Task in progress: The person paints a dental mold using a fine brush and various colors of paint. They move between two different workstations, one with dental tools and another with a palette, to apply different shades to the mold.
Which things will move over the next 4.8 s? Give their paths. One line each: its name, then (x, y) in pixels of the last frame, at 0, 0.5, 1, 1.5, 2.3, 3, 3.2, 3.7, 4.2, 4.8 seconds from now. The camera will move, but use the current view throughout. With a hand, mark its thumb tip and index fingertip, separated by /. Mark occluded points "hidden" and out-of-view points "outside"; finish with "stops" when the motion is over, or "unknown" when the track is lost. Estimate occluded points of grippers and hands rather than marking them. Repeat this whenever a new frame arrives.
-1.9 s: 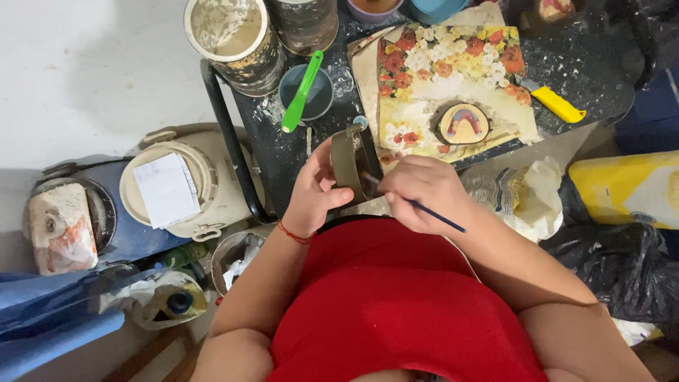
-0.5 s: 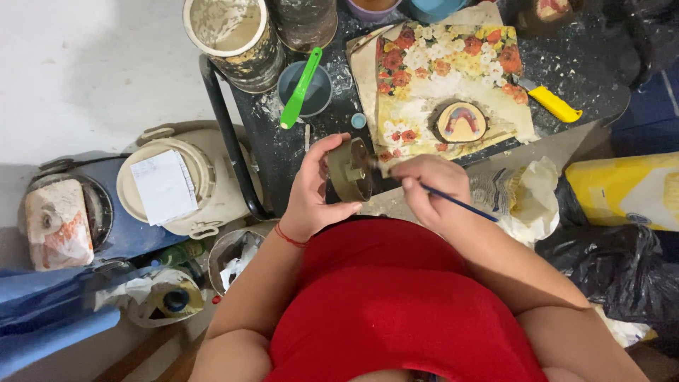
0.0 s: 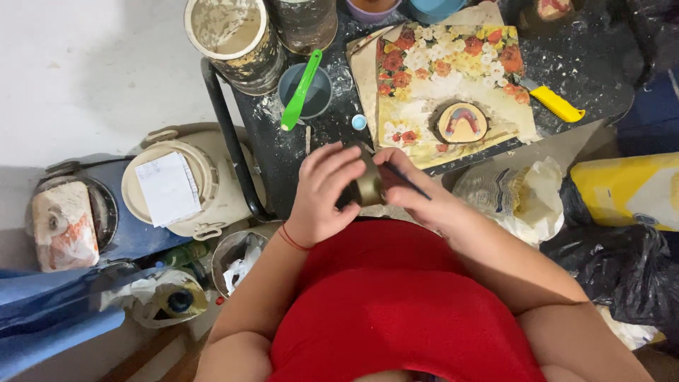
fine blue paintbrush: (404, 179) (382, 129) (390, 122) (396, 148) (411, 174) (436, 194) (427, 204) (435, 203) (460, 201) (490, 231)
metal dental flask ring: (363, 178) (334, 171) (325, 169) (341, 170) (349, 173) (352, 169) (356, 171) (356, 169) (364, 168) (426, 153)
left hand: (359, 193)/(362, 161) (346, 196)/(323, 146) (317, 175)/(317, 141) (318, 167)/(335, 157) (333, 171)/(346, 159) (359, 191)/(342, 135) (363, 202)/(343, 136) (367, 202)/(345, 139) (376, 185)/(358, 153) (432, 176)/(454, 127)
right hand: (389, 192)/(377, 162) (372, 142)/(362, 119) (374, 120)/(372, 120) (389, 142)/(378, 145) (379, 174)/(372, 178) (391, 180)/(388, 186) (388, 190)/(383, 194) (401, 188)/(394, 188) (419, 177)/(409, 179) (482, 211)/(474, 199)

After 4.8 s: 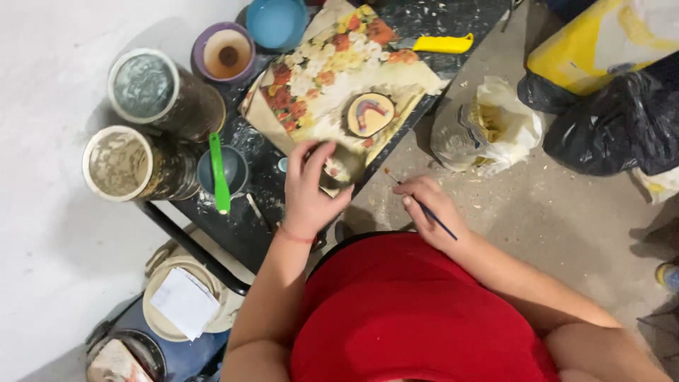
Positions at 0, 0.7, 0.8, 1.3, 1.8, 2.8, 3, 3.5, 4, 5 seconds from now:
fine blue paintbrush: (422, 206) (582, 210) (600, 216) (648, 223) (656, 153) outside outside outside outside hidden
metal dental flask ring: (338, 167) (374, 110) (375, 112) (378, 111) (405, 44) outside stops
plaster dental mold with pink arch: (369, 114) (369, 114) (369, 114) (374, 115) (400, 49) outside stops
left hand: (350, 186)/(332, 142) (391, 130)/(377, 91) (392, 131)/(377, 93) (396, 136)/(385, 90) (429, 64)/(417, 11) (631, 1)/outside outside outside outside outside
right hand: (405, 194)/(394, 186) (563, 199)/(552, 193) (579, 202)/(567, 196) (635, 208)/(615, 202) (643, 139)/(624, 138) outside outside outside outside outside

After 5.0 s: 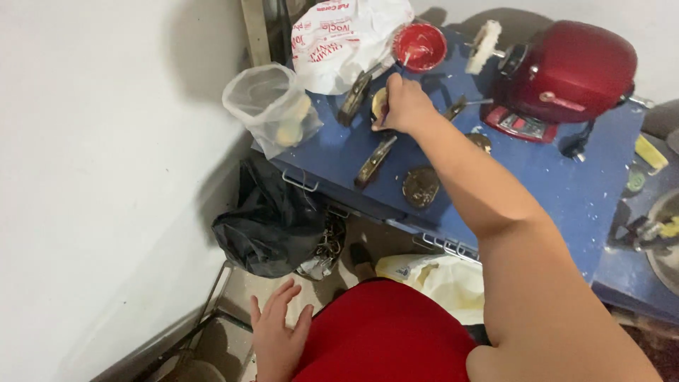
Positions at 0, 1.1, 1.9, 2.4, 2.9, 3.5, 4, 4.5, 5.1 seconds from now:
fine blue paintbrush: hidden (444, 127) (411, 115) hidden hidden outside outside outside outside
plaster dental mold with pink wax and blue center: (381, 105) (286, 273) (254, 292) (253, 307) (253, 357) outside outside outside outside
metal dental flask ring: hidden (387, 115) (387, 115) (388, 113) (410, 89) outside outside outside outside
left hand: (309, 306)/(301, 288) (246, 277)/(297, 241) (211, 294)/(273, 261) (209, 313)/(269, 271) (205, 373)/(258, 314) outside outside outside outside
right hand: (376, 132)/(393, 93) (426, 127)/(423, 128) (400, 113)/(395, 114) (402, 130)/(398, 132) (417, 110)/(424, 101) outside outside outside outside

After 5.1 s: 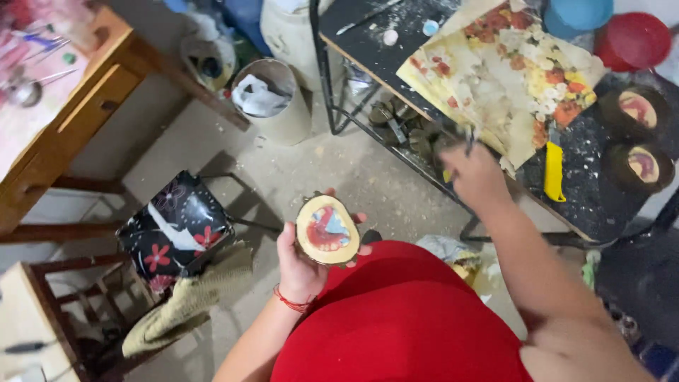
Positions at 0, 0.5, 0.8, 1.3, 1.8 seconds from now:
fine blue paintbrush: (468, 143) (427, 75) (351, 75) (383, 112) (453, 160)
plaster dental mold with pink wax and blue center: (327, 230) (308, 122) (326, 66) (357, 95) (369, 73)
metal dental flask ring: (451, 152) (429, 52) stops
left hand: (288, 221)/(335, 194) (270, 99)/(329, 103) (301, 33)/(344, 35) (357, 59)/(391, 82) (366, 28)/(404, 61)
right hand: (447, 164)/(440, 156) (414, 70)/(419, 57) (314, 67)/(355, 44) (345, 96)/(376, 84) (463, 143)/(469, 130)

